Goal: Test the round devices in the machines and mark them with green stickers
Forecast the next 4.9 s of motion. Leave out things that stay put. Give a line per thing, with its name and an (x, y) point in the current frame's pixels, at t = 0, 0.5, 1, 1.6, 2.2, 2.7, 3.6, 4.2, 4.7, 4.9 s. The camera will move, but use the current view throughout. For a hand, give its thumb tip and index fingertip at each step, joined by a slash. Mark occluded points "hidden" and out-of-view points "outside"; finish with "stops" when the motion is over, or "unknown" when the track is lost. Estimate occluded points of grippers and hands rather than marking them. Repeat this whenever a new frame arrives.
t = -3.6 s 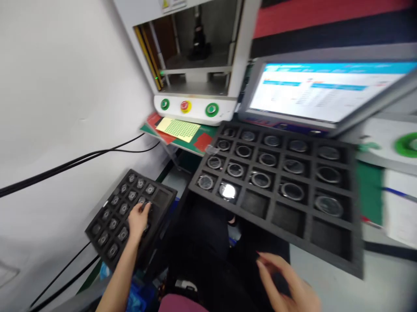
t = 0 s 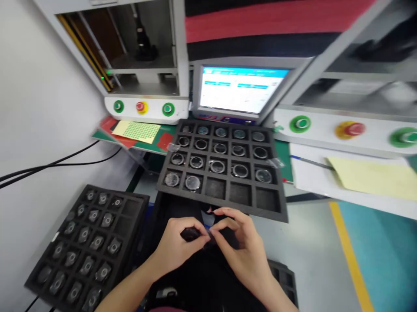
round black smartwatch: (191, 234) (213, 230) (198, 232) (210, 226) (244, 250) (251, 258) (240, 254) (241, 254) (241, 257) (242, 262)
clear protective film: (210, 236) (235, 243) (260, 210) (281, 180) stops
left hand: (207, 234)/(206, 239) (238, 233)/(238, 235) (208, 225)/(208, 224) (223, 225)/(218, 225) (243, 272)/(252, 230) (248, 291)/(264, 242) (244, 284)/(252, 239) (243, 273)/(244, 243) (236, 269)/(242, 243) (237, 277)/(242, 252)
right hand: (216, 227)/(222, 211) (246, 233)/(255, 206) unknown

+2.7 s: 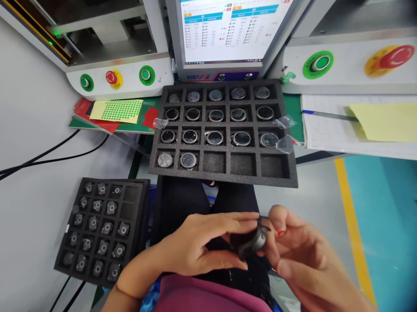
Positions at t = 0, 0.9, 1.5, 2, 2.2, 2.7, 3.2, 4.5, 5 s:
left hand: (248, 275)/(267, 222) (245, 265)/(252, 219) (243, 255)/(243, 223) (235, 250)/(240, 224) (236, 260)/(240, 236) outside/(255, 240) (243, 252)/(245, 250) (248, 255)/(253, 241) unknown
right hand: (272, 257)/(276, 238) (251, 243)/(266, 232) (245, 239)/(264, 231) (243, 244)/(261, 233) (247, 259)/(258, 224) (252, 285)/(234, 219) (242, 233)/(255, 219) (277, 253)/(276, 232) (292, 272)/(268, 223)

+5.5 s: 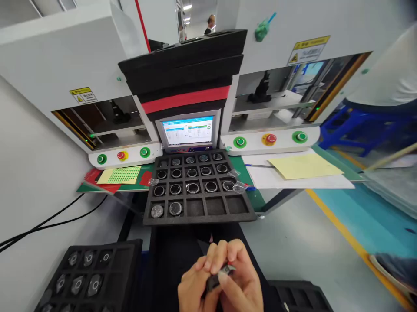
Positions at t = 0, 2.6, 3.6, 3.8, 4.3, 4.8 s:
round black smartwatch: (220, 277) (186, 160) stops
round black smartwatch: hidden (111, 242) (229, 273) (229, 274) (227, 276) (231, 269)
left hand: (218, 281)/(225, 272) (121, 237)/(114, 241) (239, 307)/(230, 250) (241, 310)/(229, 251) (238, 308)/(227, 256) (225, 284)/(218, 265)
right hand: (228, 270)/(229, 266) (239, 247)/(238, 252) (235, 270)/(240, 289) (234, 275)/(242, 293) (230, 280)/(241, 296) (235, 267)/(233, 250)

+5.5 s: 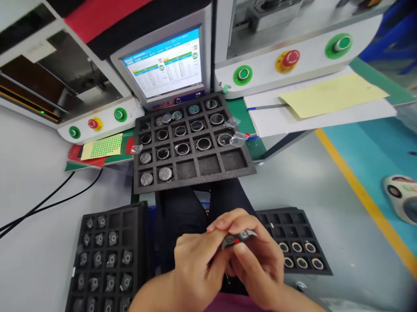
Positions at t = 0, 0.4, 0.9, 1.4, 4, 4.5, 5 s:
round black smartwatch: (238, 239) (242, 235) (233, 231) (223, 241) (201, 115) stops
left hand: (233, 242)/(240, 236) (224, 250)/(236, 227) (216, 244)/(223, 223) (207, 252)/(219, 247) unknown
right hand: (239, 240)/(230, 236) (231, 235)/(232, 243) (218, 232)/(221, 233) (217, 275)/(211, 216) outside/(287, 1) unknown

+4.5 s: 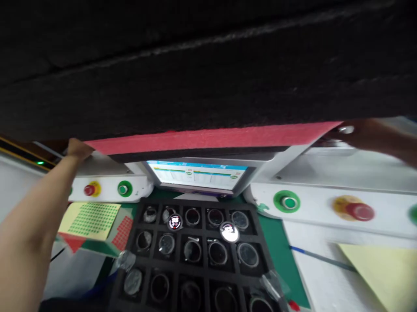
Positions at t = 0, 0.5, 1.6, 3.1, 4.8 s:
round black smartwatch: (175, 223) (175, 223) (175, 223) (102, 146) hidden
round black smartwatch: hidden (361, 150) (300, 263) (225, 295) (225, 295)

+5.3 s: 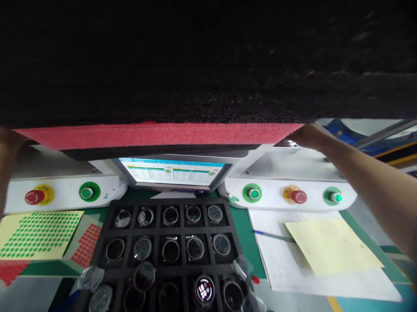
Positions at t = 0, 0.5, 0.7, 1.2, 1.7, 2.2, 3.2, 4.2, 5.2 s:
round black smartwatch: (145, 276) (145, 276) (145, 276) (145, 276) (142, 278) outside hidden hidden hidden

